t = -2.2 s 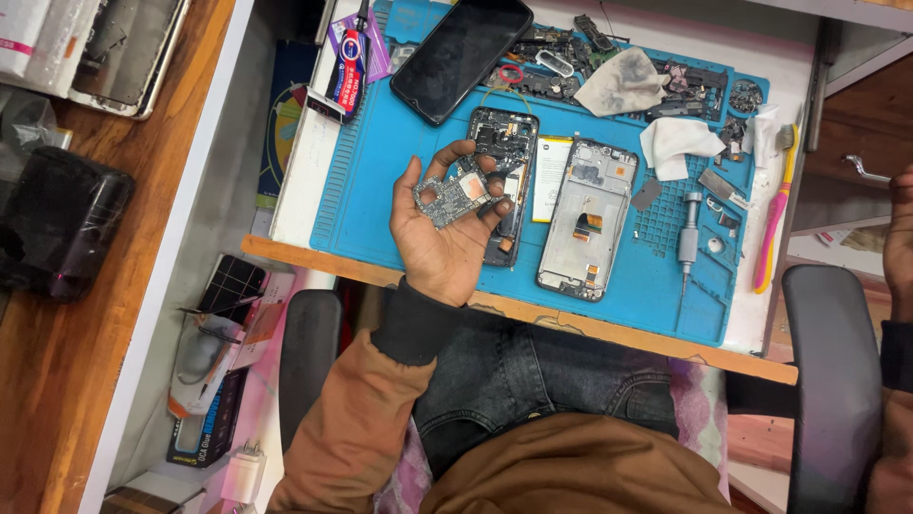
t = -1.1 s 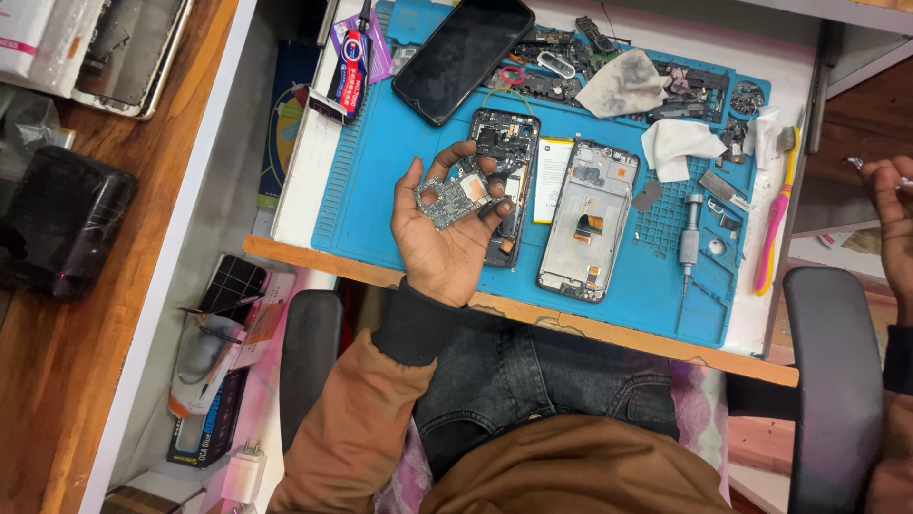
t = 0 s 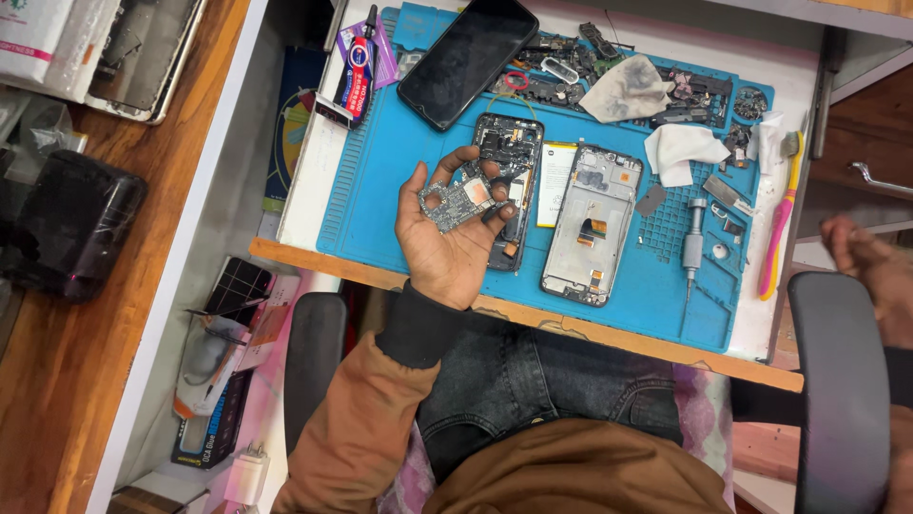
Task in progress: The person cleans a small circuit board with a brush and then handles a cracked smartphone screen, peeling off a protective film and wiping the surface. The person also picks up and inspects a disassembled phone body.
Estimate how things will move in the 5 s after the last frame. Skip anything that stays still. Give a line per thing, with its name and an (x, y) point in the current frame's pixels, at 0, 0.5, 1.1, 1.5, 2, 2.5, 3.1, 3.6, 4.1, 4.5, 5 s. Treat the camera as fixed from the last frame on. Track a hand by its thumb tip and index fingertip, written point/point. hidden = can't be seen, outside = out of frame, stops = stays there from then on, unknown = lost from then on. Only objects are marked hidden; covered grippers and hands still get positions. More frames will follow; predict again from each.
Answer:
small circuit board: (461, 200) (459, 198) (450, 199) (448, 202) (463, 198) (472, 197) (477, 196) (416, 170) (400, 177) (422, 197) (410, 191)
silver phone mid-frame: (592, 226) (592, 226) (592, 226) (592, 226) (592, 226) (592, 226) (592, 226) (592, 226) (592, 227) (607, 233) (562, 233)
left hand: (419, 164)/(469, 154) (417, 164)/(467, 154) (408, 161)/(459, 150) (408, 167)/(455, 156) (419, 160)/(478, 151) (430, 158)/(495, 148) (429, 165)/(491, 136) (430, 157)/(400, 123) (426, 200)/(420, 156) (436, 197)/(427, 159) (607, 280)/(531, 154)
right hand: (820, 212)/(812, 214) (793, 299)/(780, 296) (810, 207)/(789, 200) (799, 180)/(811, 173) (813, 164)/(803, 166) (879, 143)/(860, 153) (766, 203)/(755, 218) (657, 212)/(674, 160) (610, 206)/(630, 154) (631, 223)/(662, 164) (617, 255)/(640, 178)

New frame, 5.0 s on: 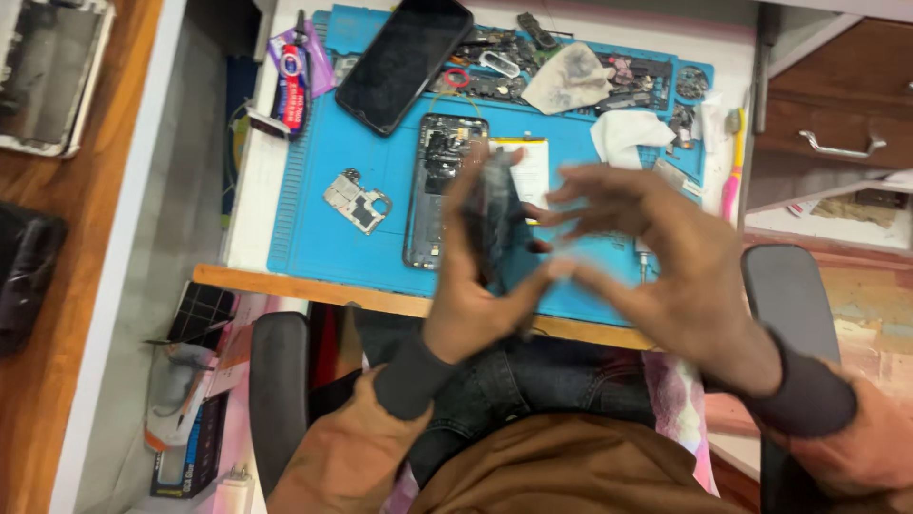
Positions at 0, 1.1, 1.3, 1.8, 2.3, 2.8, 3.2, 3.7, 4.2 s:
silver phone mid-frame: (505, 236) hidden hidden hidden hidden hidden hidden (508, 271) hidden
cracked phone screen: (494, 236) (479, 262) (484, 265) (487, 265) (489, 267) (489, 267) (491, 266) (507, 269) (483, 264)
small dark pry card: hidden (607, 184) (588, 172) (549, 210) (552, 211) (553, 211) (555, 209) (562, 212) (552, 217)
left hand: (562, 274)/(473, 155) (408, 213)/(487, 147) (417, 215)/(497, 155) (415, 201)/(496, 151) (417, 205)/(497, 156) (418, 209)/(499, 158) (418, 209)/(500, 157) (451, 232)/(522, 170) (417, 200)/(501, 173)
right hand: (568, 249)/(581, 171) (616, 184)/(625, 166) (603, 180)/(605, 164) (572, 225)/(559, 199) (568, 228)/(562, 202) (570, 227)/(564, 202) (570, 228)/(566, 203) (572, 224)/(574, 205) (571, 230)/(564, 214)

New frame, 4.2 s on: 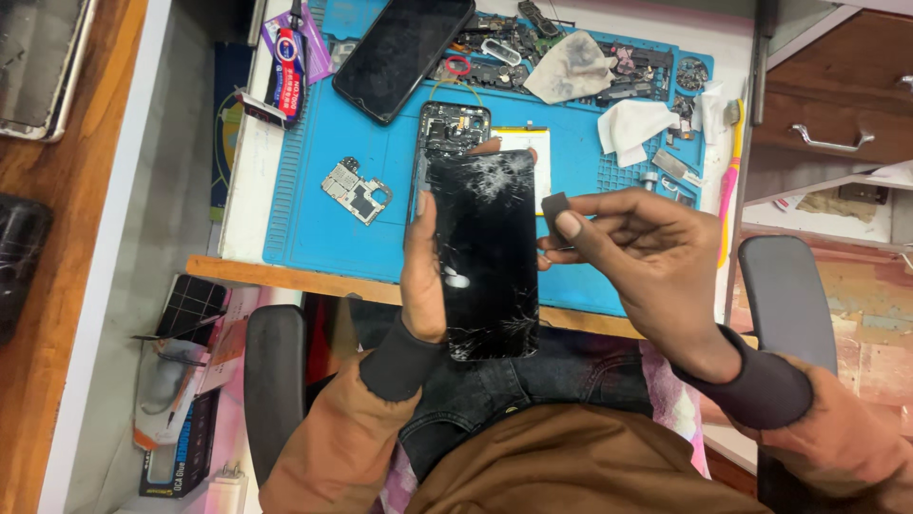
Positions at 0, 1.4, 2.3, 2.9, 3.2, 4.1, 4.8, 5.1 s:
silver phone mid-frame: hidden (507, 257) (564, 200) (447, 272) (442, 273) (491, 223) (488, 222) (511, 206)
cracked phone screen: (485, 254) (504, 257) (561, 200) hidden hidden (490, 228) (487, 225) (510, 209)
small dark pry card: (555, 207) (553, 217) (607, 169) (568, 216) (566, 223) (562, 241) (565, 205) (566, 192)
left hand: (419, 189)/(502, 162) (459, 240)/(507, 173) (507, 177)/(557, 137) (372, 167)/(403, 216) (379, 170)/(402, 221) (515, 212)/(430, 146) (507, 206)/(428, 154) (524, 214)/(454, 141)
right hand: (574, 219)/(567, 204) (559, 234)/(570, 222) (612, 184)/(626, 173) (574, 231)/(569, 221) (522, 308)/(498, 289) (589, 245)/(539, 235) (580, 244)/(532, 221) (596, 219)/(554, 208)

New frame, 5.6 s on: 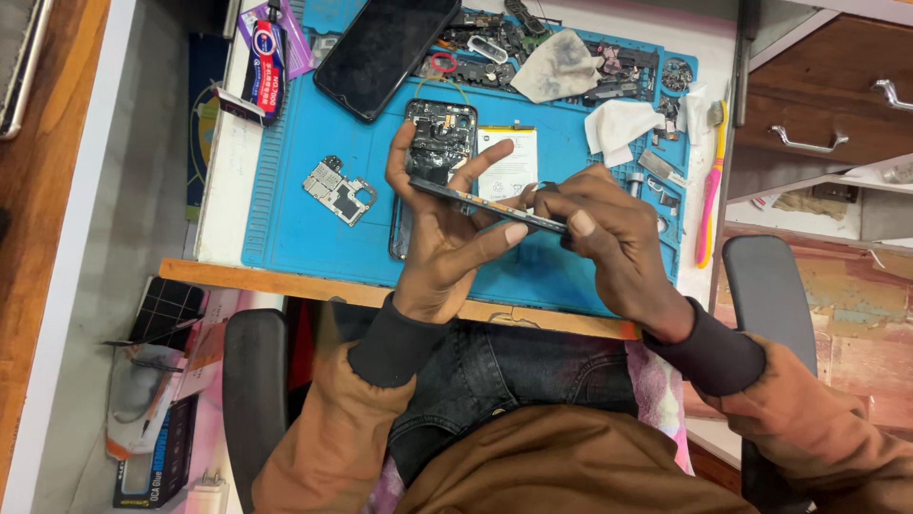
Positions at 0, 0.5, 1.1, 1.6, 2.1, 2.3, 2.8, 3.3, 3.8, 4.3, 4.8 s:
silver phone mid-frame: (489, 204) (485, 196) (481, 201) (481, 202) (480, 201) (479, 203) (490, 202) (480, 208) (500, 212) (534, 224) (530, 236)
cracked phone screen: (488, 207) (483, 199) (478, 204) (478, 205) (478, 204) (477, 206) (487, 205) (476, 211) (494, 216) (531, 235) (525, 250)
small dark pry card: (548, 190) (556, 185) (539, 204) (540, 205) (545, 207) (542, 211) (547, 207) (534, 218) (539, 224) (567, 220) (566, 231)
left hand: (517, 235)/(418, 123) (480, 186)/(400, 128) (480, 179)/(431, 161) (483, 182)/(433, 165) (483, 185)/(431, 177) (486, 197)/(437, 193) (487, 192)/(443, 183) (499, 206)/(428, 172) (515, 223)/(478, 181) (546, 232)/(533, 191) (576, 257)/(536, 201)
right hand: (577, 210)/(537, 205) (558, 203)/(539, 194) (547, 215)/(552, 193) (547, 215)/(553, 194) (550, 212)/(559, 200) (553, 224)/(548, 206) (563, 220)/(561, 203) (541, 231)/(545, 211) (550, 233)/(556, 216) (568, 229)/(579, 203) (580, 232)/(590, 212)

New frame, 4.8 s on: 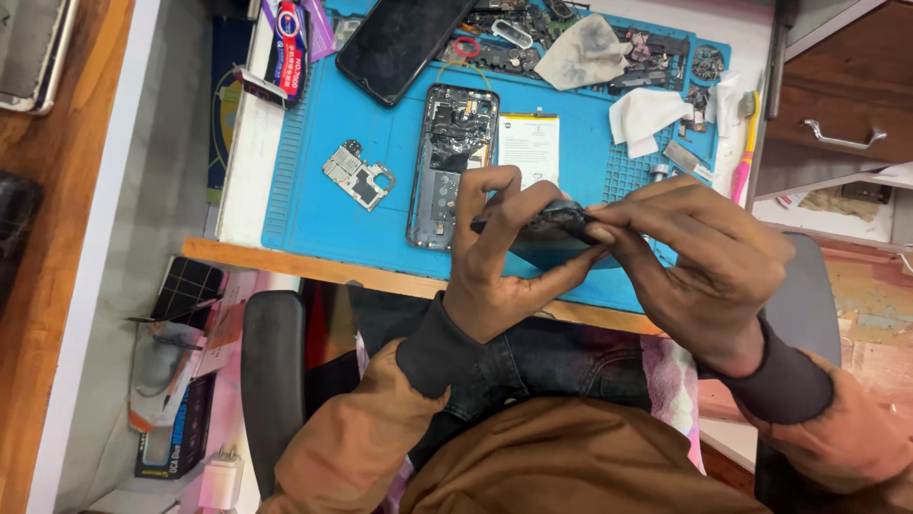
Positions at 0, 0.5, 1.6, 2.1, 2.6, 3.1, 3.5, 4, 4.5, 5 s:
silver phone mid-frame: (549, 226) (549, 239) (555, 208) (536, 193) (589, 177) (612, 153) (645, 133) (611, 152) (543, 212) (563, 203)
cracked phone screen: (544, 240) (539, 256) (530, 242) (522, 231) (504, 222) (527, 184) (433, 138) (321, 161) (340, 164) (352, 172)
small dark pry card: (586, 221) (576, 248) (568, 205) (558, 198) (618, 141) (653, 118) (689, 100) (651, 119) (568, 175) (588, 165)
left hand: (595, 249)/(557, 190) (591, 266)/(562, 192) (575, 247)/(515, 173) (539, 237)/(491, 148) (501, 207)/(467, 116) (507, 184)/(488, 127) (414, 146)/(374, 96) (298, 130)/(250, 79) (342, 135)/(286, 84) (370, 137)/(344, 100)
right hand: (601, 223)/(612, 202) (588, 257)/(592, 241) (577, 216)/(588, 187) (571, 209)/(569, 176) (629, 152)/(618, 135) (658, 126)/(647, 116) (691, 105)/(682, 96) (661, 128)/(647, 116) (580, 184)/(567, 170) (600, 171)/(582, 165)

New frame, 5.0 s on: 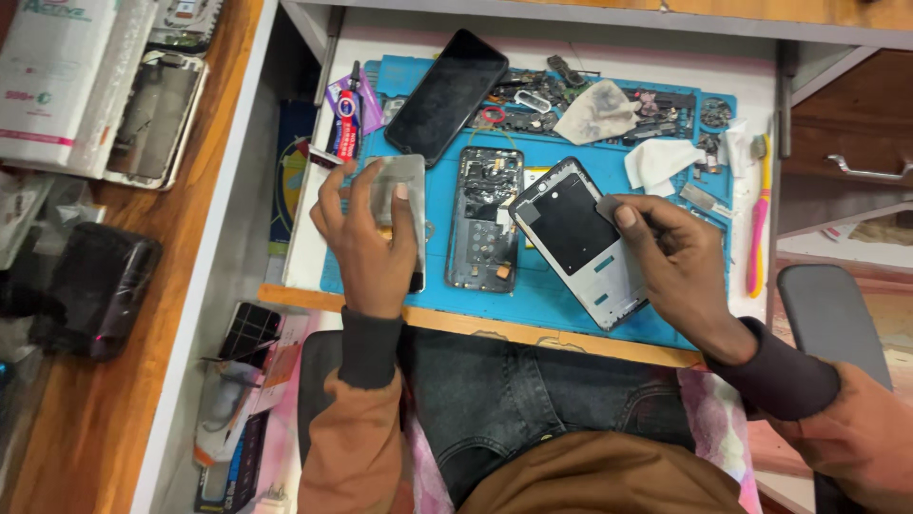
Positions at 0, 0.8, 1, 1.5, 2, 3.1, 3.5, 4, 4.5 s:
silver phone mid-frame: (588, 244) (581, 296) (579, 294) (610, 307) (590, 303) (594, 302) (594, 301) (595, 305) (599, 308)
small dark pry card: (609, 208) (653, 179) (601, 218) (570, 276) (549, 292) (550, 313) (548, 313) (545, 317) (539, 337)
left hand: (411, 193)/(389, 164) (593, 346)/(553, 246) (595, 346)/(554, 247) (632, 353)/(581, 259) (616, 347)/(565, 249) (610, 347)/(569, 262) (613, 344)/(568, 239) (613, 341)/(563, 269) (602, 348)/(549, 283)
right hand: (621, 213)/(604, 209) (658, 188)/(637, 175) (617, 224)/(607, 194) (584, 282)/(578, 257) (566, 305)/(559, 277) (564, 325)/(555, 301) (564, 324)/(558, 299) (560, 327)/(554, 303) (563, 349)/(544, 330)

